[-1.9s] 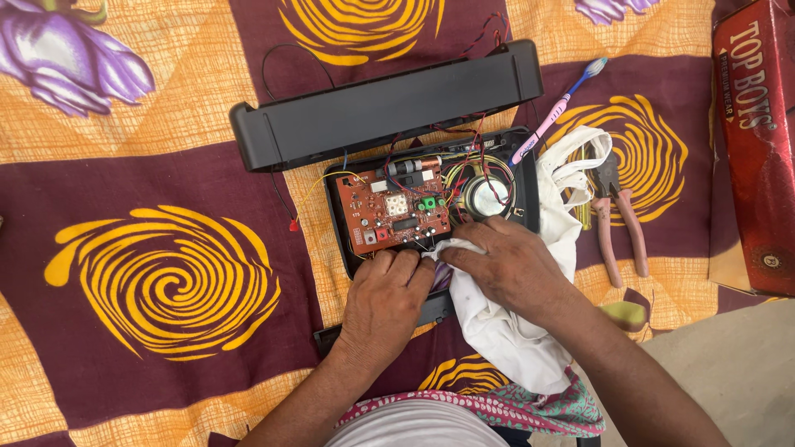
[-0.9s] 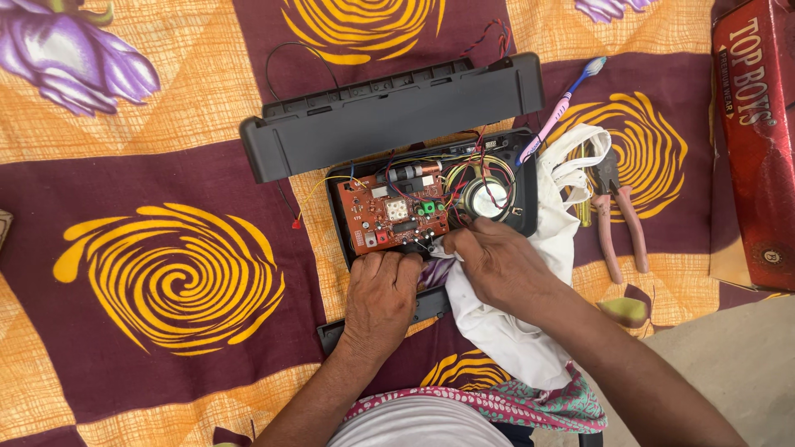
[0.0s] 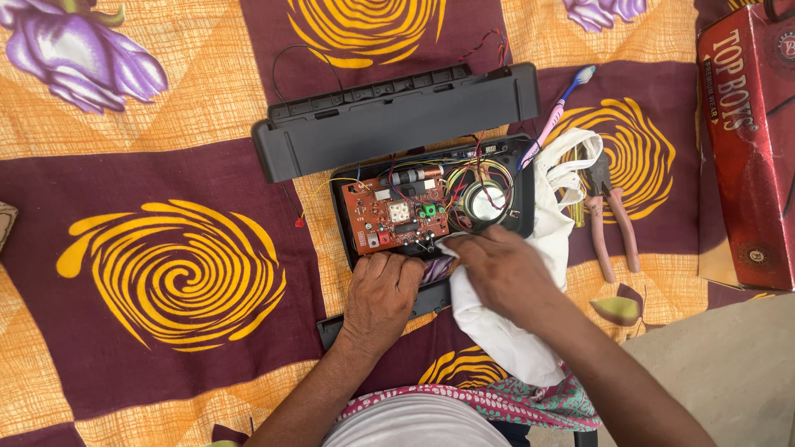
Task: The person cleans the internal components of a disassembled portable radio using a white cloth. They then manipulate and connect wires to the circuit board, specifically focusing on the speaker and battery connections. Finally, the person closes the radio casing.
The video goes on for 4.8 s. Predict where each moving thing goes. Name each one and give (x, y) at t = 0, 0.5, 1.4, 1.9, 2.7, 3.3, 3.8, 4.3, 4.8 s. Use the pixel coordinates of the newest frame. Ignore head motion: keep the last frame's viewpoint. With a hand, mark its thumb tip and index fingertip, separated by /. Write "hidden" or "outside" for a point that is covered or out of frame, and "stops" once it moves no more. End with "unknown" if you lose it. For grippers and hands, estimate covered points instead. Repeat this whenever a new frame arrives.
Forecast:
white cloth: (512, 330) (515, 336) (543, 275) (533, 301) (525, 291) (517, 299) (562, 282) (545, 284) (538, 294)
left hand: (414, 273)/(416, 270) (411, 273)/(409, 263) (395, 276)/(402, 258) (399, 274)/(403, 260) (394, 280)/(403, 263) (403, 281)/(411, 264) (551, 304)/(550, 290) (491, 265)/(495, 254) (484, 245)/(493, 235)
right hand: (468, 267)/(449, 241) (453, 277)/(443, 255) (445, 287)/(430, 258) (550, 247)/(537, 227) (552, 260)/(551, 242) (548, 311)/(531, 299) (540, 317)/(552, 236) (561, 273)/(550, 251) (526, 251)/(521, 232)

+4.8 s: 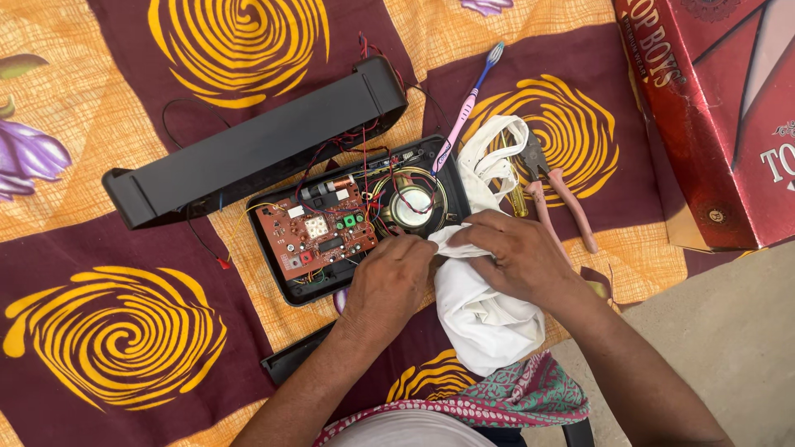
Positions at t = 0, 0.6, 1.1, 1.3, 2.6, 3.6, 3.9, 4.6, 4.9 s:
left hand: (425, 263)/(430, 252) (422, 267)/(425, 257) (420, 275)/(424, 266) (422, 279)/(424, 263) (424, 277)/(429, 251) (421, 280)/(425, 261) (418, 275)/(420, 259) (416, 287)/(419, 269) (418, 284)/(418, 262)
right hand: (468, 261)/(456, 244) (461, 247)/(448, 238) (452, 256)/(446, 237) (453, 261)/(450, 252) (449, 259)/(445, 237) (449, 268)/(439, 248) (450, 267)/(439, 257) (473, 259)/(457, 246) (483, 245)/(479, 226)

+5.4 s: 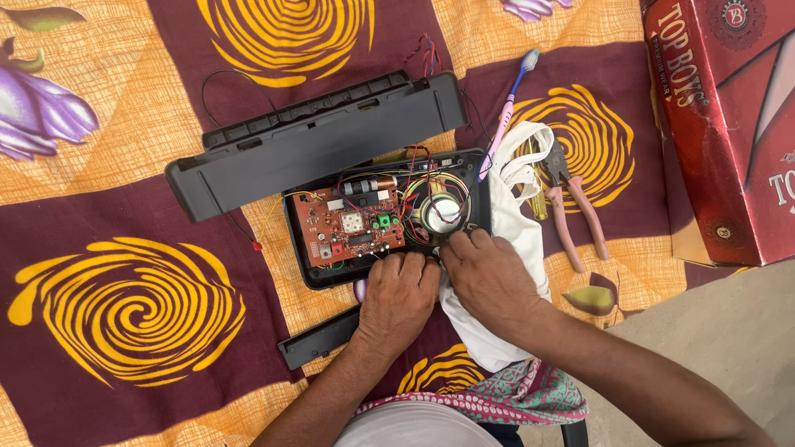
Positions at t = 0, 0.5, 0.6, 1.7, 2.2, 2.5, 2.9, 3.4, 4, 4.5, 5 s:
white cloth: (522, 261) (492, 278) (512, 246) (509, 262) (473, 279) (478, 279) (478, 273) (482, 271) (490, 258) (492, 258) (484, 258)
open radio body with circuit board and speaker: (388, 217) (388, 215) (390, 215) (387, 206) (391, 206) (389, 206) (393, 208) (396, 207) (396, 209) (384, 205) (381, 203)
left hand: (429, 278)/(427, 270) (431, 280)/(427, 274) (431, 281)/(427, 274) (424, 272)/(426, 265) (431, 270)/(426, 270) (431, 269)/(426, 270) (431, 265)/(429, 268) (434, 268)/(433, 266) (308, 242)/(290, 220) (292, 247)/(281, 222) (291, 243)/(279, 216)
right hand: (458, 269)/(450, 253) (509, 250)/(504, 229) (456, 274)/(442, 247) (564, 224)/(549, 211) (487, 252)/(480, 219) (482, 206)/(480, 184) (486, 228)/(477, 200) (498, 243)/(489, 220) (510, 218)/(515, 199) (525, 162)/(530, 147) (463, 149)/(432, 133)

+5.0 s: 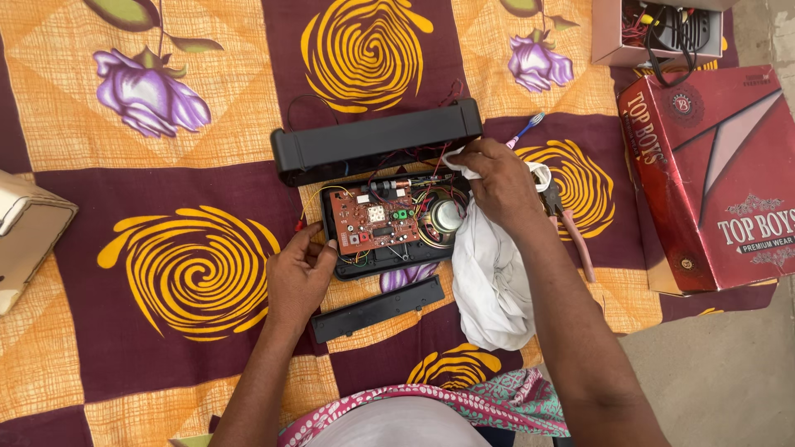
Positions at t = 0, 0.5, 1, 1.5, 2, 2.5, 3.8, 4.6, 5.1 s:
white cloth: (492, 276) (487, 279) (485, 280) (488, 281) (495, 271) (531, 245) stops
open radio body with circuit board and speaker: (405, 225) (402, 225) (403, 226) (409, 228) (433, 220) (433, 225) (479, 206) stops
left hand: (331, 246)/(322, 227) (330, 244)/(322, 228) (328, 245)/(319, 226) (331, 246)/(321, 232) (376, 183)/(349, 170) (365, 174)/(348, 176) (346, 210)/(341, 165) (361, 194)/(358, 162) (369, 180)/(362, 154)
right hand: (475, 180)/(451, 164) (448, 185)/(442, 175) (445, 173)/(443, 167) (464, 172)/(467, 167) (515, 243)/(530, 227) (408, 193)/(406, 195) (422, 231)/(429, 230) (421, 230)/(429, 229) (433, 227)/(433, 224)

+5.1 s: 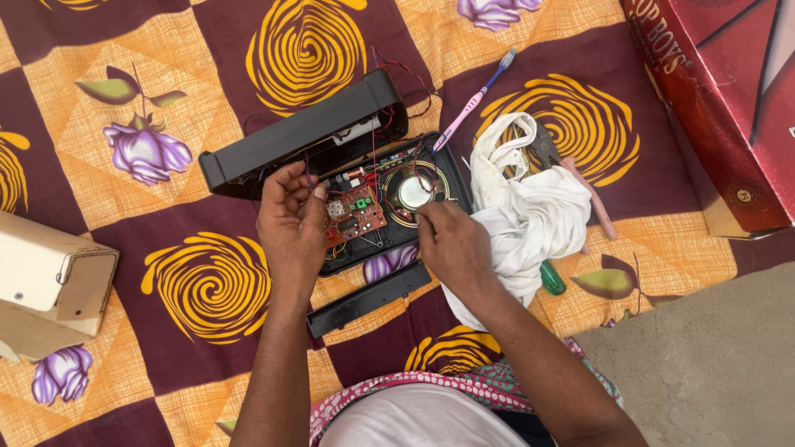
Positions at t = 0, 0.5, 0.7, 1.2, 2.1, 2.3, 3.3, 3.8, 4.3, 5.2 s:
twisted red and black wire: (400, 67) (400, 67) (400, 67) (400, 67) (400, 67) (400, 67) (391, 118) (404, 105) (400, 61) (388, 66)
left hand: (321, 189)/(307, 167) (316, 192)/(305, 170) (305, 195)/(291, 172) (310, 198)/(298, 174) (309, 189)/(298, 179) (363, 166)/(356, 155) (403, 147)/(392, 155) (385, 128)/(372, 109) (385, 39)/(369, 25) (380, 43)/(340, 56)
right hand: (420, 218)/(421, 214) (398, 225)/(403, 214) (398, 219)/(404, 214) (425, 196)/(429, 179) (441, 170)/(439, 162) (443, 173)/(446, 164) (419, 144)/(423, 118) (426, 121)/(417, 114) (404, 148)/(405, 142) (414, 148)/(419, 150)

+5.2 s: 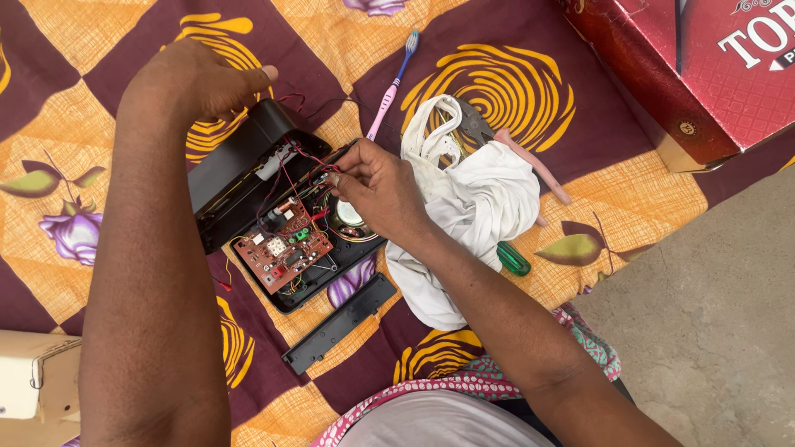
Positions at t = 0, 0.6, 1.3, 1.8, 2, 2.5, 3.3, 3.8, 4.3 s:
twisted red and black wire: (292, 99) (297, 61) outside (255, 21) (258, 24) (252, 27) (240, 16) (257, 41) (260, 61)
left hand: (272, 81)/(241, 103) (276, 86)/(268, 89) (226, 21)/(230, 25) (228, 34)/(236, 35) (224, 33)/(233, 39) (233, 48)/(239, 49) (241, 57)/(244, 57) (260, 62)/(268, 49) (261, 63)/(270, 54)
right hand: (334, 176)/(340, 176) (329, 181)/(334, 174) (327, 155)/(331, 144) (288, 14)/outside (307, 38)/(309, 25) (300, 56)/(299, 49) (286, 56)/(284, 32) (271, 45)/(273, 20) (268, 52)/(266, 34)

